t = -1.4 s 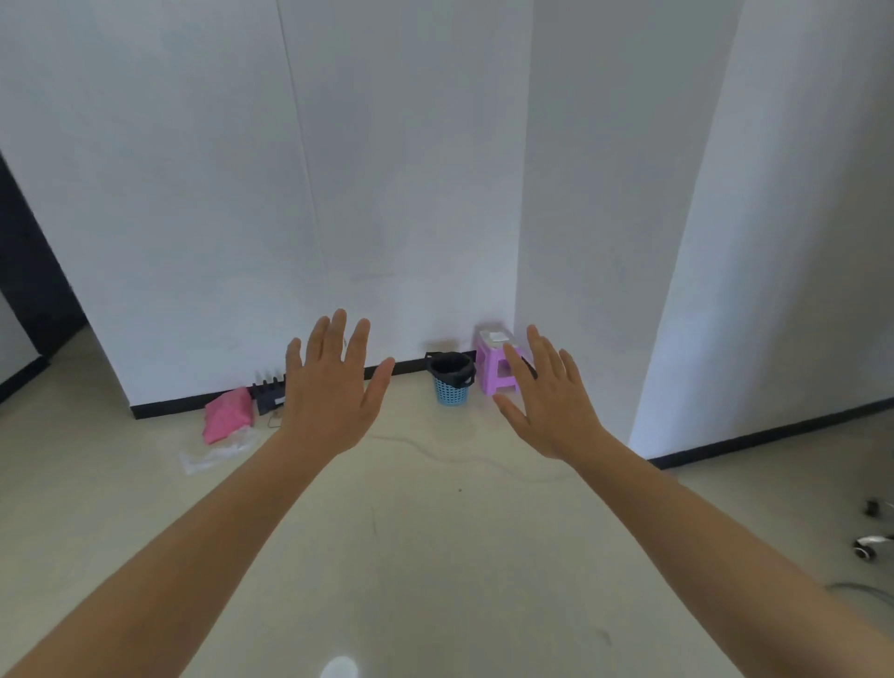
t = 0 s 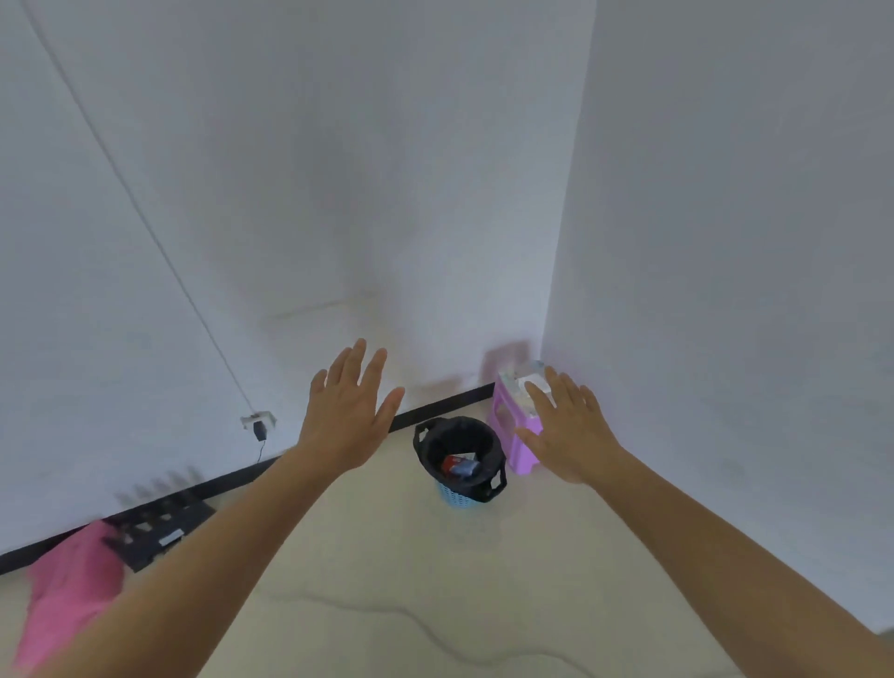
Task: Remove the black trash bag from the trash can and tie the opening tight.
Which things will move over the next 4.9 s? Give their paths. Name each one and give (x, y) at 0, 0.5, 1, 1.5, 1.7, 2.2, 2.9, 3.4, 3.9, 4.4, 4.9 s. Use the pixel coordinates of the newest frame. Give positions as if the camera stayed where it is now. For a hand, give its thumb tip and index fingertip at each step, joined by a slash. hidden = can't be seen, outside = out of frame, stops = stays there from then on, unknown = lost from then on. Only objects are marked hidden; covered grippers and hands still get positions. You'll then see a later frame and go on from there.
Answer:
black trash bag: (461, 454) (461, 454) (461, 454) (461, 454) (459, 448) (457, 437) (462, 430) (466, 428) (468, 444) (462, 433) (455, 431)
left hand: (398, 386)/(380, 347) (473, 327)/(462, 307) (449, 375)/(440, 364) (435, 452)/(410, 456) (433, 449)/(421, 451) (421, 414)/(419, 417) (437, 402)/(433, 396) (438, 403)/(436, 394) (440, 440)/(432, 424) (429, 431)/(424, 414) (431, 397)/(420, 388)
right hand: (520, 421)/(531, 373) (529, 362)/(536, 340) (500, 401)/(511, 385) (479, 462)/(504, 477) (481, 466)/(485, 466) (480, 440)/(486, 446) (486, 411)/(485, 411) (487, 408)/(495, 395) (489, 456)/(501, 456) (490, 412)/(495, 420) (479, 400)/(485, 395)

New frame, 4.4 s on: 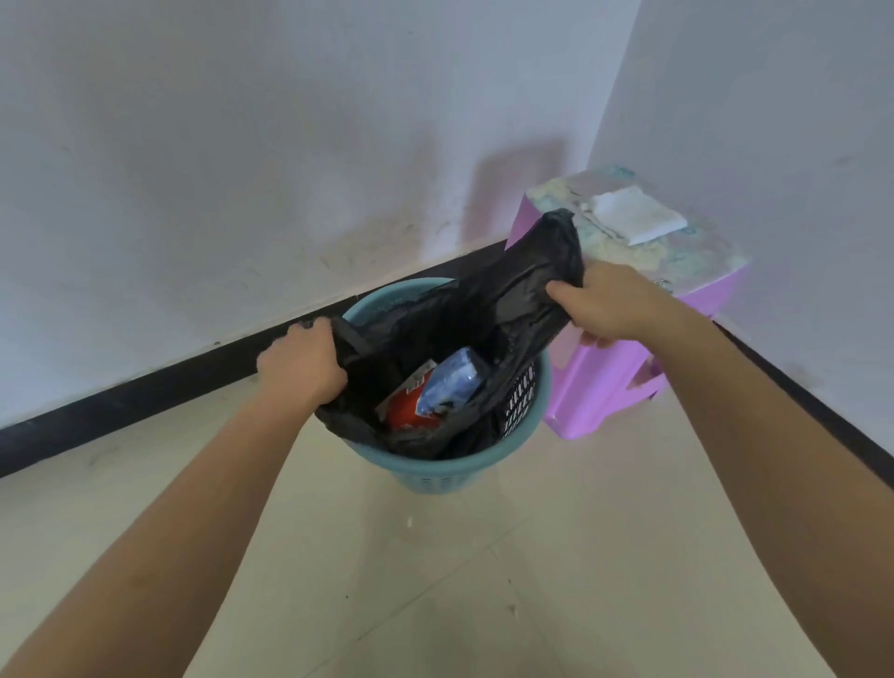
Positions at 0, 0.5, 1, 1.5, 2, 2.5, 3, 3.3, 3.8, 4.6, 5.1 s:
black trash bag: (450, 363) (431, 361) (428, 375) (438, 374) (438, 387) (435, 393) (439, 392) (428, 395) (432, 398) (434, 406) (448, 413)
left hand: (342, 365)/(324, 317) (329, 243)/(282, 212) (385, 354)/(272, 341) (339, 281)/(373, 311) (358, 279)/(378, 296) (381, 272)/(383, 280) (359, 272)/(386, 282) (354, 273)/(355, 298) (371, 313)/(388, 314) (415, 312)/(441, 338) (435, 329)/(391, 355)
right hand: (550, 289)/(563, 314) (512, 245)/(526, 231) (450, 352)/(506, 274) (482, 283)/(489, 316) (465, 299)/(466, 312) (453, 351)/(450, 366) (470, 352)/(467, 363) (477, 363)/(433, 337) (456, 333)/(464, 309) (445, 370)/(453, 391) (470, 261)/(463, 257)

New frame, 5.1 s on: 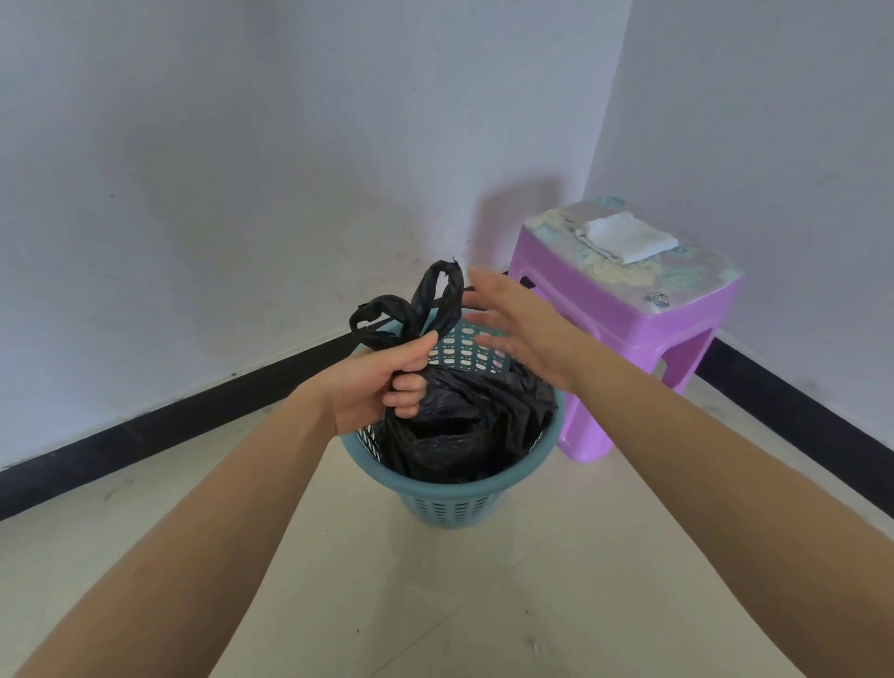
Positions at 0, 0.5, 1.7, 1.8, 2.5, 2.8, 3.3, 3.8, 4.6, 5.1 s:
black trash bag: (454, 419) (456, 420) (447, 429) (443, 428) (452, 428) (453, 423) (452, 432) (443, 436) (427, 412) (427, 406)
left hand: (439, 339)/(398, 365) (420, 333)/(442, 345) (405, 328)/(411, 317) (407, 331)/(410, 321) (341, 345)/(340, 358) (342, 342)/(343, 357) (393, 310)/(389, 373) (389, 437)/(387, 416) (379, 325)/(379, 341) (401, 337)/(406, 332)
right hand: (470, 274)/(464, 276) (491, 293)/(488, 288) (455, 392)/(447, 393) (456, 378)/(437, 387) (551, 343)/(559, 342) (585, 351)/(577, 351) (470, 285)/(468, 302) (472, 398)/(493, 407) (442, 331)/(445, 323) (457, 342)/(459, 329)

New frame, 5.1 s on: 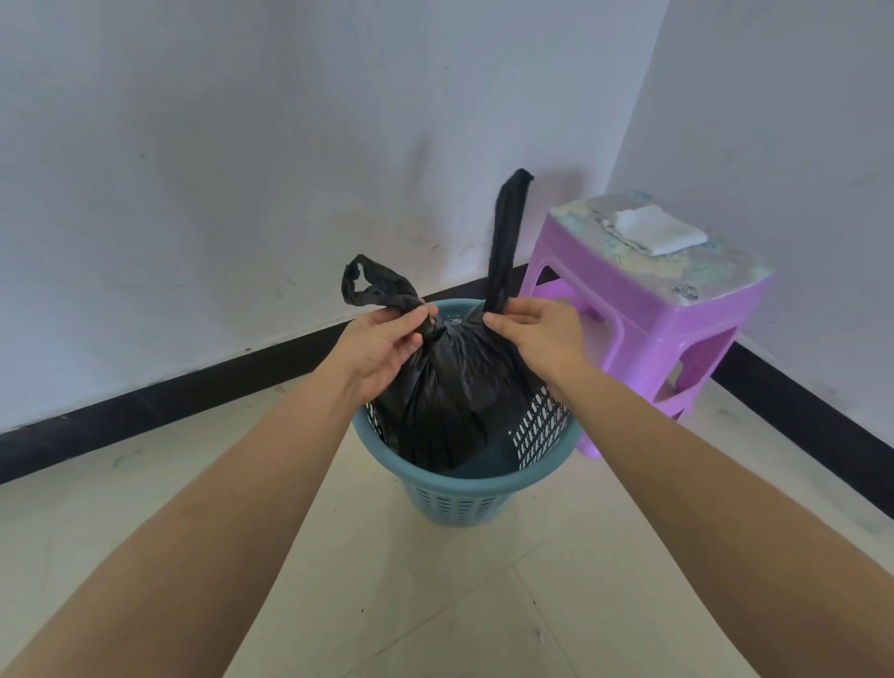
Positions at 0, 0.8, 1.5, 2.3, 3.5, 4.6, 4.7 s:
black trash bag: (450, 384) (448, 403) (455, 412) (469, 406) (449, 403) (460, 404) (462, 406)
left hand: (427, 312)/(433, 308) (428, 331)/(434, 336) (448, 337)/(454, 341) (433, 300)/(443, 334) (426, 337)/(420, 342) (431, 340)/(430, 326) (434, 341)/(433, 327)
right hand: (484, 322)/(486, 309) (453, 326)/(445, 335) (457, 358)/(455, 366) (539, 263)/(539, 286) (458, 355)/(454, 348) (467, 331)/(459, 326) (458, 331)/(449, 323)

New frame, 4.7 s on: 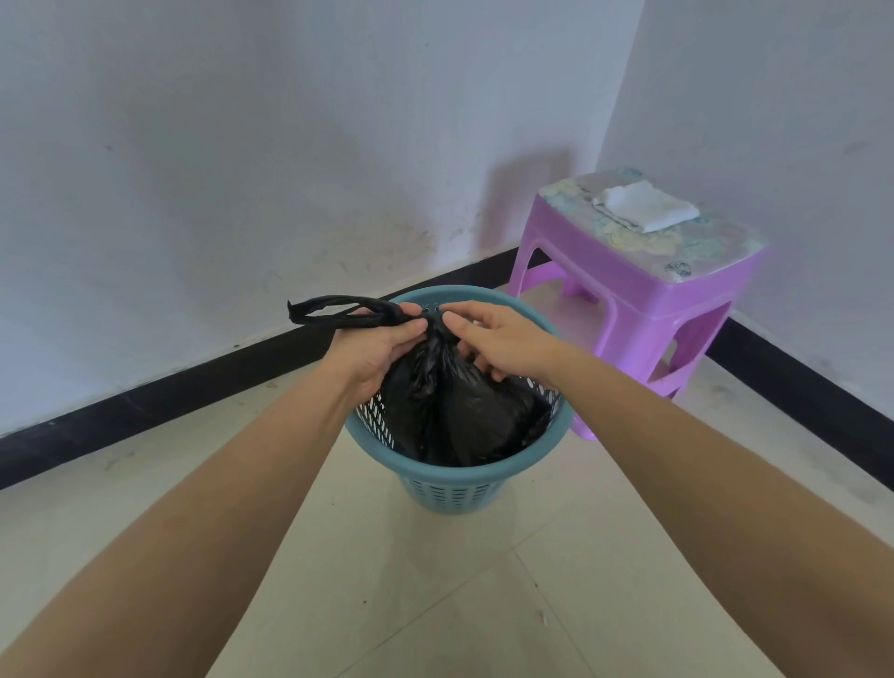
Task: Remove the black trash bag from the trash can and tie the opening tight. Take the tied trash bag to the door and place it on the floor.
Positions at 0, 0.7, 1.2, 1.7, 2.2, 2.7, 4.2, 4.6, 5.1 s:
black trash bag: (455, 394) (456, 393) (464, 393) (480, 370) hidden hidden hidden hidden hidden
left hand: (424, 329)/(422, 315) (399, 299)/(404, 313) (406, 310)/(335, 243) (420, 332)/(437, 321) unknown
right hand: (448, 318)/(439, 310) (501, 343)/(494, 335) (494, 334)/(500, 335) (519, 296)/(517, 293) unknown

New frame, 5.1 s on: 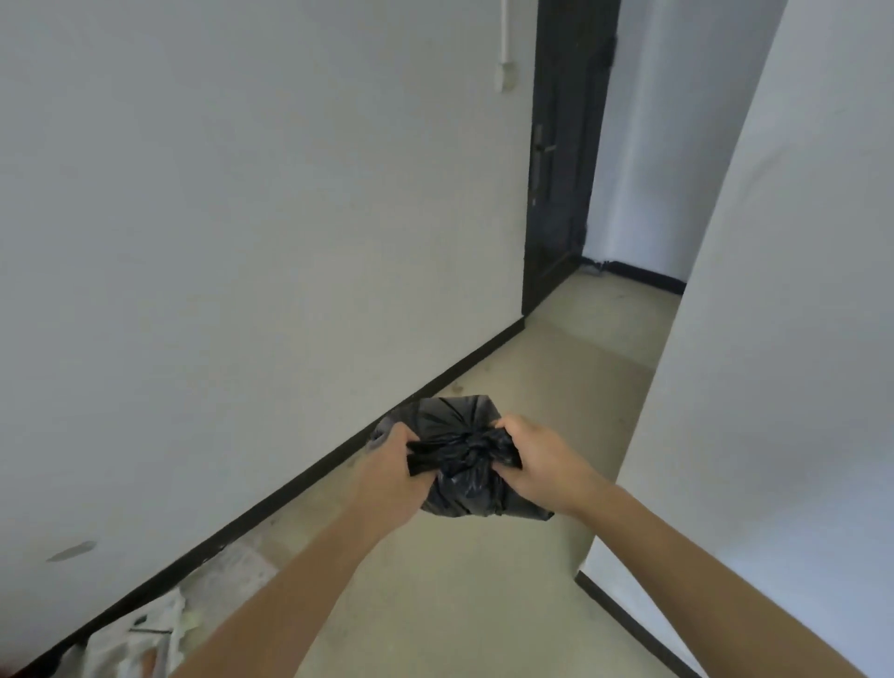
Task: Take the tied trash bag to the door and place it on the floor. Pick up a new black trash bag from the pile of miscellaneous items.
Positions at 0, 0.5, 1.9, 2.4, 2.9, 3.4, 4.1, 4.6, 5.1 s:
black trash bag: (461, 456) (444, 335) (527, 268) (526, 311) (517, 343) (510, 342) (510, 342) hidden hidden
left hand: (435, 469)/(420, 451) (423, 305)/(414, 304) (509, 240)/(512, 233) (517, 290)/(517, 286) (511, 328)/(510, 326) (509, 296)/(499, 297) (482, 192)/(466, 189) (401, 202)/(374, 193) (313, 375)/(270, 398)
right hand: (492, 459)/(496, 439) (458, 308)/(462, 296) (543, 236)/(540, 239) (539, 286)/(538, 289) (524, 319)/(525, 322) (523, 289)/(525, 287) (495, 180)/(490, 167) (406, 202)/(389, 179) (293, 361)/(247, 339)

